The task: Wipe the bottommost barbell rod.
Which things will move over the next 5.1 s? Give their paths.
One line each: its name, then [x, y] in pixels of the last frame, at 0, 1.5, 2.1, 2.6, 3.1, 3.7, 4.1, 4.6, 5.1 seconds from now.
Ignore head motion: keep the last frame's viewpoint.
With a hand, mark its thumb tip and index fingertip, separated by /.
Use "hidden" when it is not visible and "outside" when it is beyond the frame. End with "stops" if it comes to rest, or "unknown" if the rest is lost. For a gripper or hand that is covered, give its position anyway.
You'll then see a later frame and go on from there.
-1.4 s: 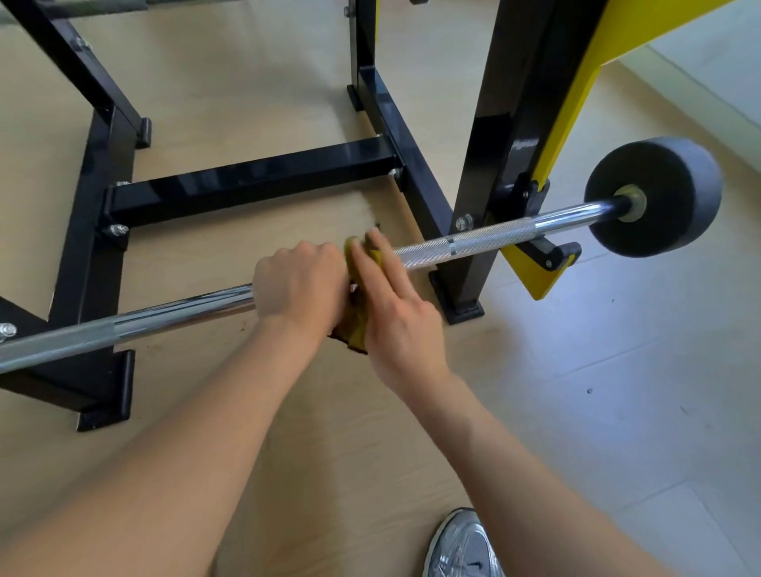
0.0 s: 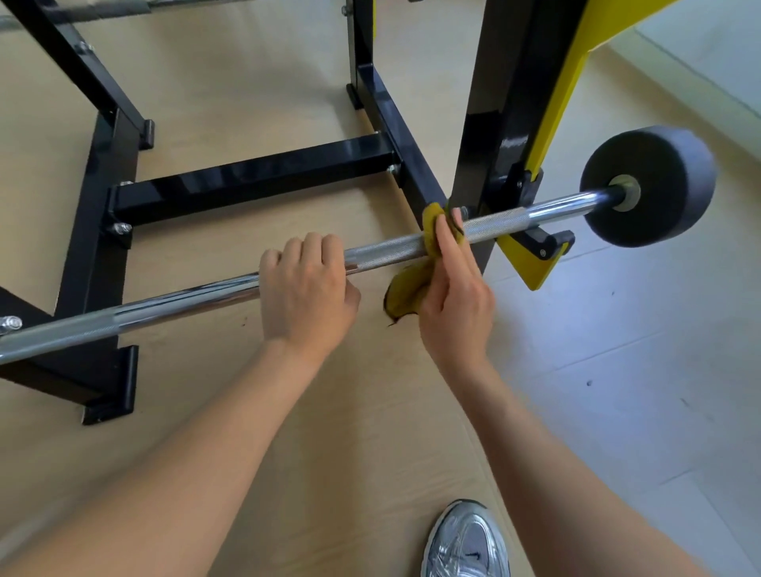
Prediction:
yellow cleaning cloth: [419, 268] [462, 249] [381, 280] [289, 326] [69, 345] [52, 362] [81, 309] [31, 321] [25, 342]
left hand: [341, 278]/[331, 263] [362, 267]/[331, 273] [337, 272]/[329, 270] [285, 223]/[292, 263] [63, 261]/[59, 306] outside outside outside outside
right hand: [441, 258]/[444, 217] [484, 257]/[482, 225] [398, 277]/[369, 255] [268, 272]/[271, 258] [112, 271]/[84, 235] outside/[55, 338] [88, 353]/[64, 324] [41, 348]/[76, 331] [31, 356]/[70, 330]

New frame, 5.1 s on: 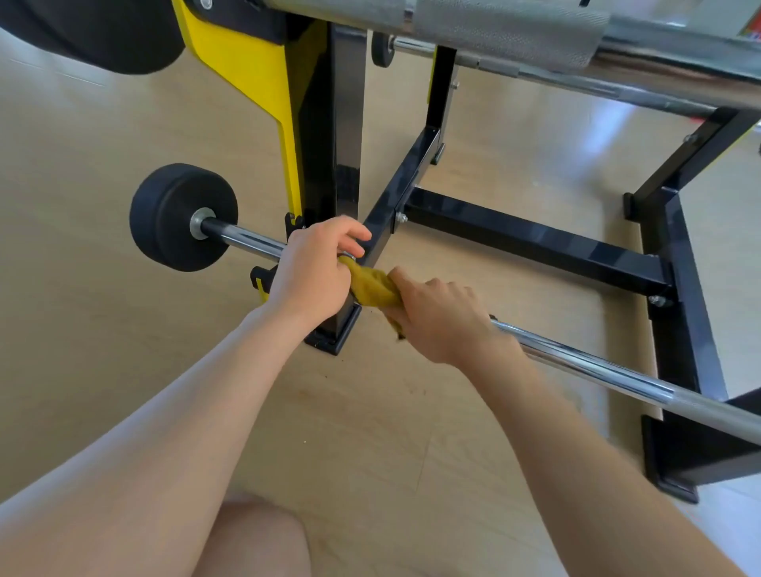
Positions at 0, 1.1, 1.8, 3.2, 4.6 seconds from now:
yellow cleaning cloth: [378, 289] [421, 326] [338, 266] [323, 278] [428, 294]
left hand: [341, 256]/[364, 227] [338, 238]/[358, 230] [280, 231]/[302, 219] [249, 215]/[281, 225] [338, 222]/[361, 233]
right hand: [381, 302]/[400, 297] [420, 321]/[438, 311] [328, 269]/[344, 268] [332, 277]/[359, 271] [362, 283]/[361, 280]

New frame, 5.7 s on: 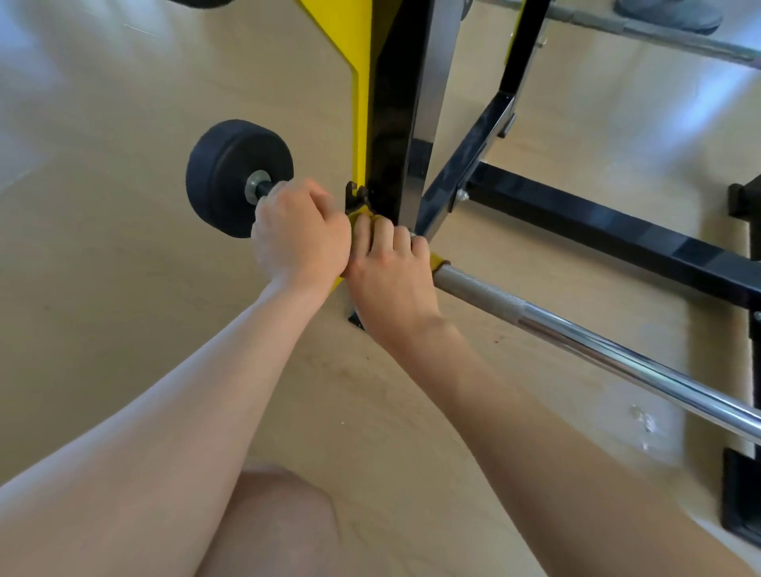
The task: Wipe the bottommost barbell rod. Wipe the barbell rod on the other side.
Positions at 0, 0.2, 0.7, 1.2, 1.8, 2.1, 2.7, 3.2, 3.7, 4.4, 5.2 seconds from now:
yellow cleaning cloth: [375, 232] [374, 250] [361, 252] [371, 251] [496, 354] [558, 312] hidden hidden hidden hidden outside
left hand: [313, 194]/[333, 203] [315, 214]/[337, 211] [299, 207]/[326, 204] [342, 212]/[365, 218] [486, 263]/[465, 273] [522, 308]/[522, 306] unknown
right hand: [368, 276]/[371, 229] [377, 299]/[362, 243] [361, 259]/[386, 238] [389, 264]/[397, 249] [489, 315]/[505, 305] [603, 356]/[570, 347] unknown

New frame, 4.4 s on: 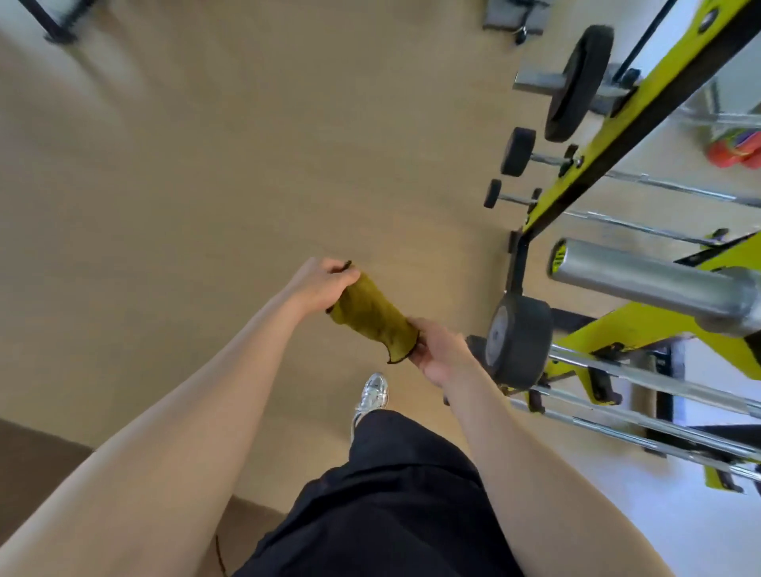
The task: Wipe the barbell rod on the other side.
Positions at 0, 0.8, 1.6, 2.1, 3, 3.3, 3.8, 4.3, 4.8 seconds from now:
yellow cleaning cloth: [372, 314] [346, 84] outside outside outside outside outside outside outside
left hand: [358, 270]/[353, 287] [353, 45]/[348, 53] outside outside outside outside outside outside outside
right hand: [405, 323]/[411, 326] [376, 89]/[376, 92] outside outside outside outside outside outside outside

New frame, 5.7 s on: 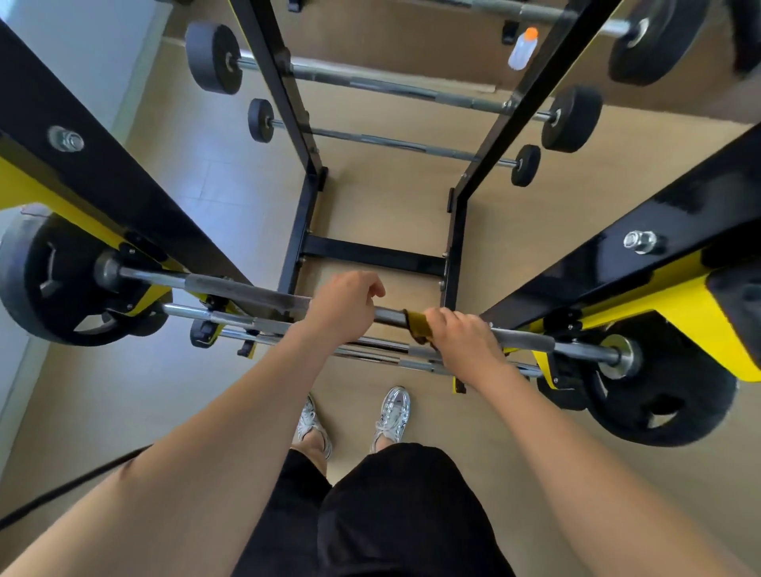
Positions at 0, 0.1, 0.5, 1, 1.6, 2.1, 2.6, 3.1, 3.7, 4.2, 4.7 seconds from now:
yellow cleaning cloth: [421, 326] [442, 330] [525, 343] [580, 341] [591, 348] [594, 349] [498, 321] [495, 324] [463, 345] [446, 318] [444, 332]
left hand: [367, 299]/[381, 288] [393, 303]/[407, 291] [454, 324]/[468, 319] [494, 341]/[498, 338] [488, 340]/[496, 334] [476, 341]/[501, 338] [413, 323]/[413, 311] [411, 320]/[414, 309] [411, 314]/[414, 305] stops
right hand: [435, 339]/[430, 319] [457, 339]/[455, 323] [554, 376]/[545, 334] [557, 353]/[590, 347] [539, 363]/[576, 358] [562, 364]/[584, 349] [500, 354]/[510, 331] [491, 342]/[493, 329] [449, 325]/[467, 330] [446, 335]/[452, 321] [445, 336]/[452, 327]

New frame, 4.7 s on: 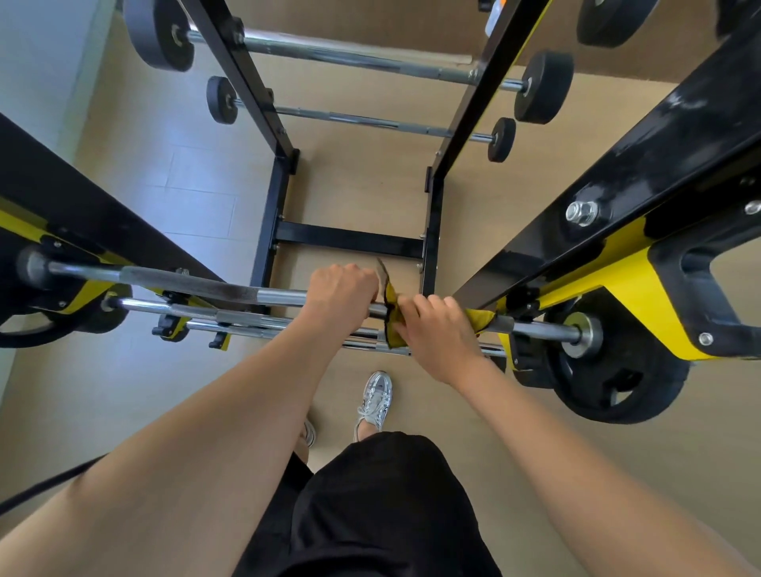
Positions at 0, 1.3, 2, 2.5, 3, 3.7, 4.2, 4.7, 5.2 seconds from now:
yellow cleaning cloth: [402, 316] [393, 326] [445, 319] [448, 322] [412, 320] [487, 314] [456, 323] [469, 308] [487, 316]
left hand: [364, 299]/[366, 287] [368, 314]/[368, 299] [367, 308]/[370, 295] [369, 313]/[376, 293] [370, 317]/[374, 300] stops
right hand: [402, 321]/[410, 312] [368, 321]/[398, 313] [388, 318]/[386, 294] [395, 334]/[394, 311] [421, 342]/[411, 305] [488, 319]/[490, 318] [473, 319]/[468, 320] [468, 313]/[482, 295] [486, 333]/[498, 306]

